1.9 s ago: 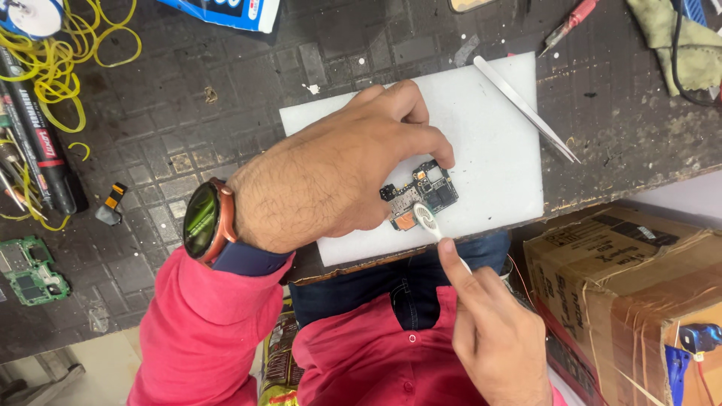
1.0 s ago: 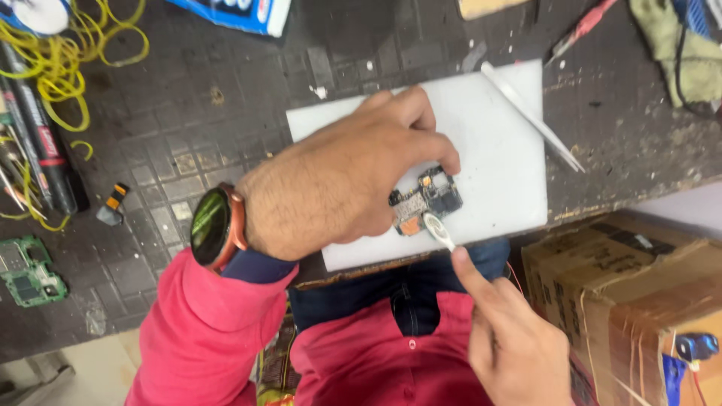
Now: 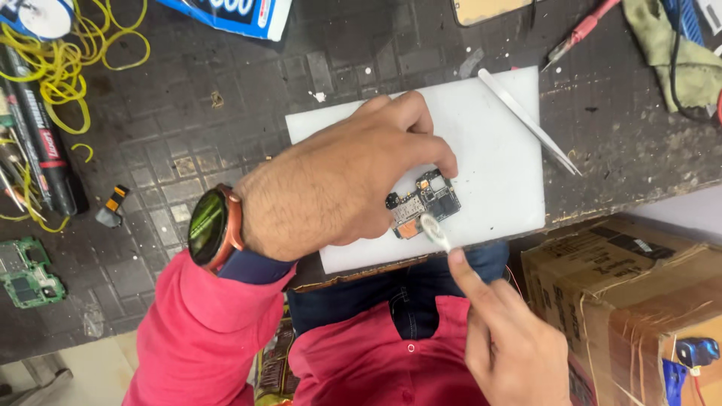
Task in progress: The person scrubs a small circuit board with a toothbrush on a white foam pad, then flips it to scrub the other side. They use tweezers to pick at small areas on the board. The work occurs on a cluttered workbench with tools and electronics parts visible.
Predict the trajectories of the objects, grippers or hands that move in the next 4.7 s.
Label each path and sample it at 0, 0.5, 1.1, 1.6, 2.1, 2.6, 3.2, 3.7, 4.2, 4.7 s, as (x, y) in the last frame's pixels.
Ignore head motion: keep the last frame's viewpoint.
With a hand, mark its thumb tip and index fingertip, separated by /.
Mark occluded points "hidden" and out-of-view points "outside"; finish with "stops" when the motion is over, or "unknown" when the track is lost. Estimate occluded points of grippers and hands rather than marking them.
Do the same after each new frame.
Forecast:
black circuit board: (424, 203) (421, 198) (421, 207) (423, 203) (422, 204) (426, 208) (424, 208) (422, 210) (426, 218) (462, 237)
white and orange toothbrush: (457, 259) (449, 250) (447, 252) (506, 274) (464, 264) (469, 263) (485, 237) (466, 272) (506, 231) (529, 217)
left hand: (371, 214)/(440, 177) (378, 212)/(448, 176) (390, 225)/(441, 181) (379, 214)/(443, 174) (383, 218)/(441, 179) (380, 219)/(443, 179) (367, 216)/(444, 175) (387, 231)/(440, 176) (400, 241)/(447, 182) (442, 258)/(491, 183)
right hand: (478, 303)/(455, 250) (477, 308)/(456, 256) (471, 305)/(450, 252) (503, 310)/(509, 269) (468, 310)/(461, 260) (480, 309)/(468, 252) (483, 285)/(483, 231) (483, 321)/(469, 266) (474, 271)/(509, 220) (491, 250)/(489, 237)

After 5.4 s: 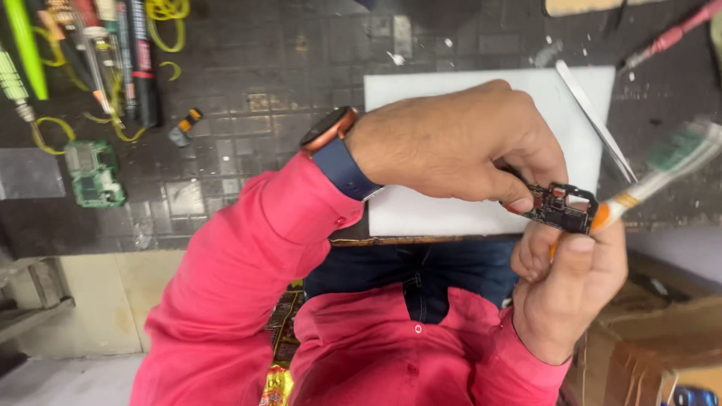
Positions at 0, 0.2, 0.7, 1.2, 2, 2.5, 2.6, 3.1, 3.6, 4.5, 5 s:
black circuit board: (555, 205) (536, 183) outside (63, 149) stops
green circuit board: (94, 174) (94, 174) (94, 174) (94, 174) (44, 240) (462, 164) (473, 167) (476, 160) (503, 161) (503, 188) (508, 186)
white and orange toothbrush: (624, 201) (604, 201) (598, 197) (600, 199) (592, 204) (590, 201) (591, 198) (599, 197) (597, 187) (599, 198) (605, 199)
left hand: (522, 211)/(551, 198) (518, 194)/(544, 178) (6, 215)/outside (107, 219)/(55, 215) (83, 242)/(24, 228) (482, 150)/(470, 129) (491, 156)/(469, 139) (482, 150)/(503, 123) (495, 160)/(484, 137) (480, 193)/(509, 157) (480, 185)/(502, 157)
right hand: (587, 232)/(558, 225) (614, 231)/(554, 206) (556, 213)/(530, 197) (547, 216)/(527, 203) (542, 215)/(524, 203) (546, 212)/(527, 196) (549, 212)/(528, 193) (582, 208)/(538, 187) (577, 207)/(541, 181) (543, 199)/(537, 203) (550, 203)/(540, 203)

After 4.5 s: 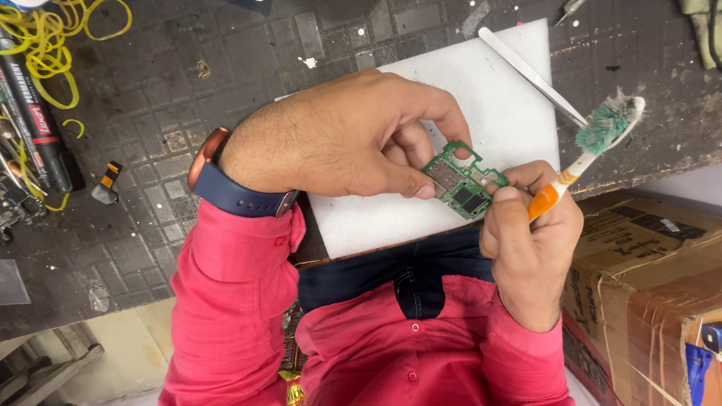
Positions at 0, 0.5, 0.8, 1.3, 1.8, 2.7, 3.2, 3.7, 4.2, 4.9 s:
green circuit board: (464, 180) (467, 179) (450, 188) (455, 181) (455, 150) (429, 167) (430, 167) (431, 170) (430, 172) (425, 174)
white and orange toothbrush: (566, 178) (571, 180) (573, 186) (569, 189) (561, 188) (438, 236) (452, 214) (435, 251) (458, 218) (467, 225)
left hand: (427, 197)/(455, 152) (427, 189)/(445, 156) (427, 155)/(443, 157) (450, 205)/(478, 164) (456, 156)/(470, 139) (410, 159)/(455, 170) (411, 156)/(443, 175) (416, 154)/(453, 165) (405, 161)/(451, 176) (407, 159)/(451, 176)
right hand: (508, 186)/(502, 191) (514, 191)/(505, 191) (526, 198)/(500, 198) (500, 198)/(493, 200) (494, 206)/(474, 204) (448, 271)/(443, 227) (457, 270)/(453, 222) (445, 275)/(432, 223) (459, 271)/(457, 225) (459, 272)/(472, 222)

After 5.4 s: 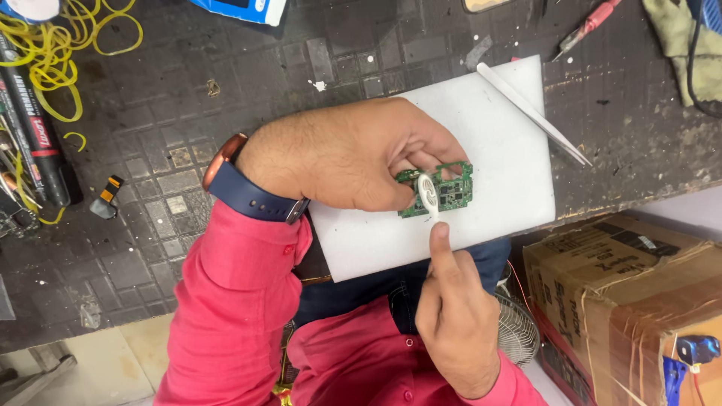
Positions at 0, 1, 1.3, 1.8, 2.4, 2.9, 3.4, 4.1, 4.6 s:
green circuit board: (435, 191) (440, 193) (449, 193) (474, 185) (477, 200) (476, 189) (480, 196) (476, 178) (459, 181)
white and orange toothbrush: (439, 231) (451, 228) (456, 226) (491, 271) (307, 259) (378, 252) (534, 200) (548, 206) (522, 235)
left hand: (406, 205)/(462, 194) (406, 205)/(462, 185) (417, 208)/(478, 183) (441, 203)/(489, 171) (458, 211)/(482, 185) (466, 205)/(481, 171) (465, 207)/(496, 182) (467, 187)/(494, 157) (446, 179)/(478, 148)
right hand: (443, 274)/(449, 224) (452, 271)/(460, 227) (455, 268)/(467, 223) (464, 290)/(497, 261) (314, 311)/(317, 215) (379, 281)/(404, 191) (485, 238)/(568, 177) (490, 239)/(560, 176) (516, 273)/(537, 210)

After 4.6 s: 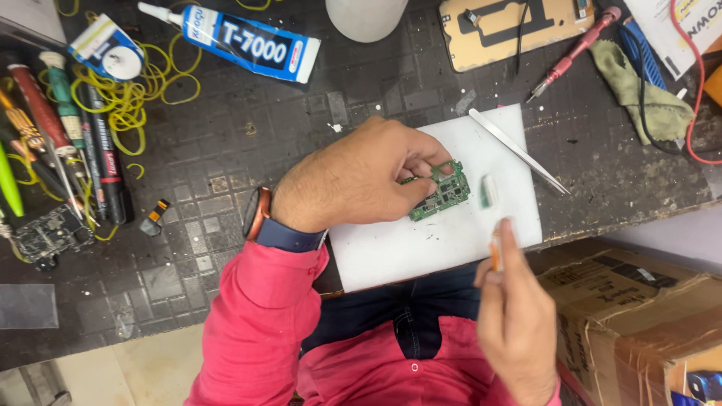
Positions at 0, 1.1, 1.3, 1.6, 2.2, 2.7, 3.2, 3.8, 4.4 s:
white and orange toothbrush: (496, 240) (465, 238) (428, 261) (441, 251) (445, 248) (439, 250) (429, 253) (426, 246) (442, 263)
left hand: (426, 189)/(451, 166) (420, 185)/(440, 171) (421, 183)/(442, 169) (421, 182)/(440, 166) (426, 181)/(445, 167) (423, 180)/(441, 167) (418, 180)/(437, 165) (424, 180)/(440, 169) (421, 186)/(436, 171)
right hand: (495, 274)/(505, 218) (472, 277)/(464, 234) (446, 290)/(431, 247) (459, 283)/(447, 237) (456, 289)/(447, 242) (445, 292)/(440, 247) (439, 296)/(428, 246) (438, 288)/(429, 244) (446, 301)/(444, 261)

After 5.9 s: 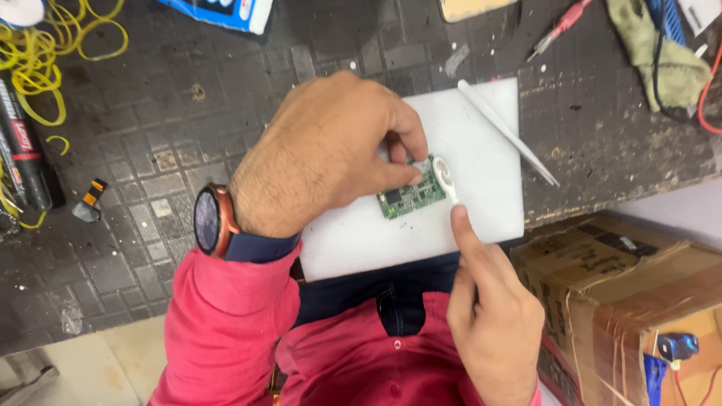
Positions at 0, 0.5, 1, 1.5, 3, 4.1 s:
white and orange toothbrush: (459, 213) (460, 227) (463, 215) (469, 234) (471, 227) (501, 248)
right hand: (467, 270)/(460, 217) (471, 276)/(461, 224) (479, 274)/(465, 218) (488, 286)/(468, 223) (484, 291)/(472, 229) (505, 299)/(504, 250)

